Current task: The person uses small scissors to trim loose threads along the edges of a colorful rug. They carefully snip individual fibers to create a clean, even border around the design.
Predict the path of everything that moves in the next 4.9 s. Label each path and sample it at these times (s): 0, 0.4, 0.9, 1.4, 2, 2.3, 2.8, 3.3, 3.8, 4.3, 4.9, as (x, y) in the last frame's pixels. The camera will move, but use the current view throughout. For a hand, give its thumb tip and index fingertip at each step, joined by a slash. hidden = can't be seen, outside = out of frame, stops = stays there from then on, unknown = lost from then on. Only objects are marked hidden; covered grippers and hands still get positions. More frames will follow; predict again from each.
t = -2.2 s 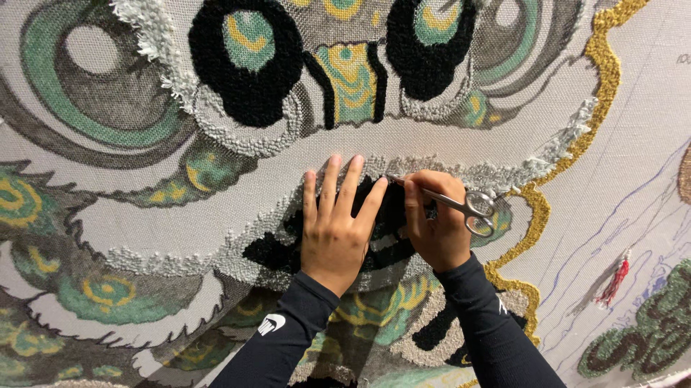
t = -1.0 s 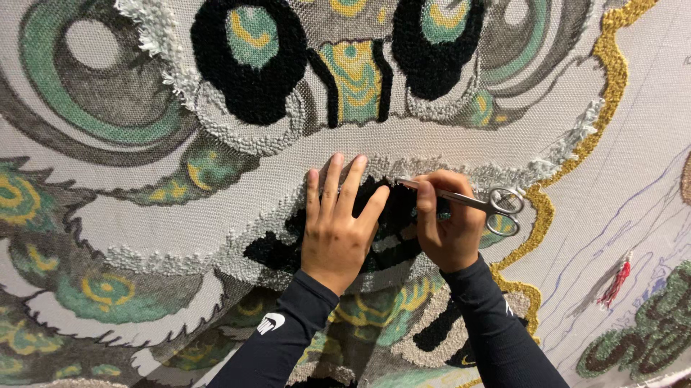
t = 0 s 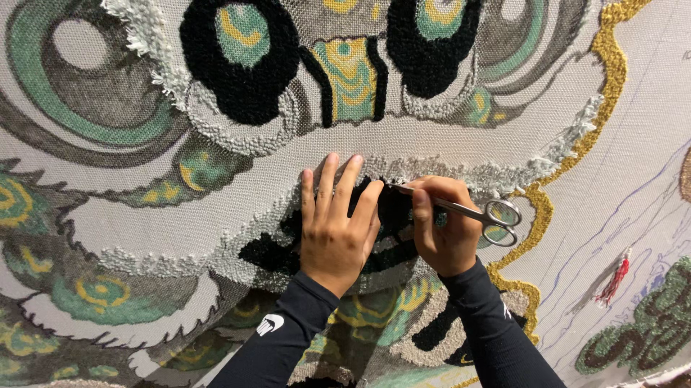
small silver scissors: (461, 209) (459, 209) (473, 207) (471, 207) (480, 205) (480, 203) (479, 203) (477, 203) (471, 204) (479, 202) (478, 200)
left hand: (373, 207)/(376, 183) (375, 202)/(375, 175) (392, 193)/(386, 177) (387, 185)/(378, 181) (388, 197)/(379, 197) (400, 192)/(381, 184) (389, 185)/(380, 185) (387, 194)/(378, 189) (388, 188)/(380, 182) (384, 206)/(377, 203) (393, 189)/(380, 188)
right hand: (417, 193)/(420, 185) (417, 192)/(419, 186) (430, 193)/(433, 186) (429, 192)/(431, 186) (436, 190)/(436, 184) (437, 189)/(438, 182) (434, 189)/(437, 184) (432, 190)/(433, 184) (427, 190)/(428, 185) (436, 188)/(435, 182) (437, 187)/(436, 182)

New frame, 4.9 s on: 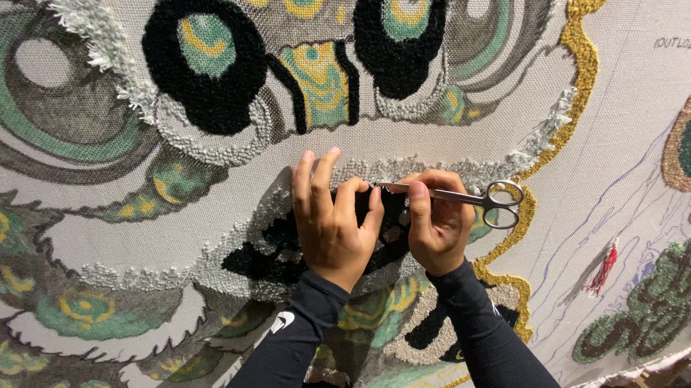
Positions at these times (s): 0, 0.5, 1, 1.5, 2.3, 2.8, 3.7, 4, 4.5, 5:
small silver scissors: (458, 197) (456, 199) (451, 200) (431, 200) (436, 202) (437, 202) (422, 202) (440, 202) (423, 199) (421, 197)
short white yarn strand: (372, 195) (372, 191) (369, 212) (373, 205) hidden hidden hidden hidden hidden hidden
left hand: (374, 191)/(360, 190) (369, 202)/(359, 199) (367, 226)/(358, 224) (366, 209)/(359, 198) (368, 217)/(360, 189) (364, 212)/(362, 183) (359, 216)/(362, 180) (358, 215)/(363, 179) (357, 218)/(363, 178) (358, 226)/(369, 182)
right hand: (417, 187)/(416, 182) (413, 186)/(413, 182) (410, 187)/(411, 182) (389, 184)/(394, 180) (393, 188)/(395, 182) (393, 188)/(395, 182) (383, 186)/(387, 180) (396, 187)/(399, 177) (381, 183)/(386, 178) (380, 181)/(385, 176)

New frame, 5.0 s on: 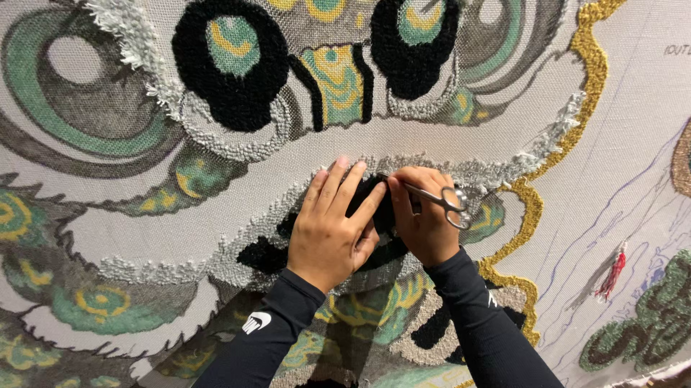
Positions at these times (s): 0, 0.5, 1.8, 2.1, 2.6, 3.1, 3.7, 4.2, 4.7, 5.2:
small silver scissors: (432, 197) (439, 201) (441, 197) (445, 198) (432, 194) (440, 196) (454, 196) (451, 200) (490, 209) (473, 243)
left hand: (370, 225)/(382, 183) (369, 226)/(381, 185) (368, 228)/(378, 181) (369, 225)/(377, 180) (369, 226)/(376, 177) (369, 229)/(379, 180) (370, 237)/(380, 185) (372, 237)/(378, 186) (376, 243)/(395, 197) (373, 250)/(351, 202)
right hand: (393, 182)/(398, 177) (397, 183)/(403, 179) (399, 181)/(402, 176) (402, 182)/(405, 177) (392, 179)/(395, 174) (398, 179)/(401, 175) (414, 181)/(416, 175) (407, 184)/(411, 178) (447, 192)/(445, 187) (455, 230)/(453, 221)

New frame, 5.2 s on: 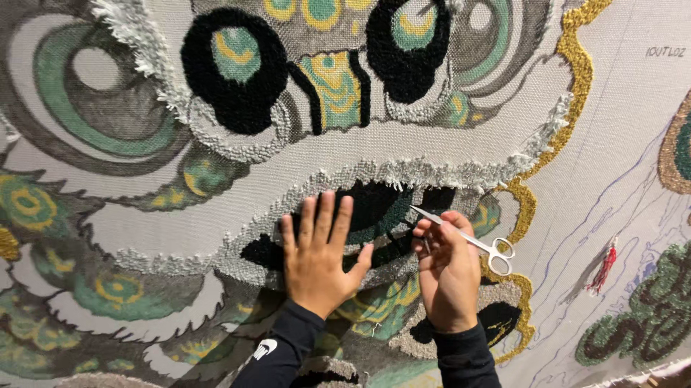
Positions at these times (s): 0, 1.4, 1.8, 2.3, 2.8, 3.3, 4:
small silver scissors: (466, 237) (494, 270) (497, 246) (512, 196) (493, 217) (494, 208) (484, 200)
left hand: (368, 245)/(346, 197) (393, 265)/(365, 224) (390, 251)/(369, 215) (391, 190)/(373, 162) (383, 205)/(381, 181) (387, 193)/(383, 186) (388, 202)/(383, 195)
right hand: (449, 224)/(446, 215) (484, 260)/(474, 250) (486, 243)/(481, 232) (504, 194)/(494, 188) (482, 213)/(470, 208) (482, 206)/(473, 201) (470, 198)/(461, 193)

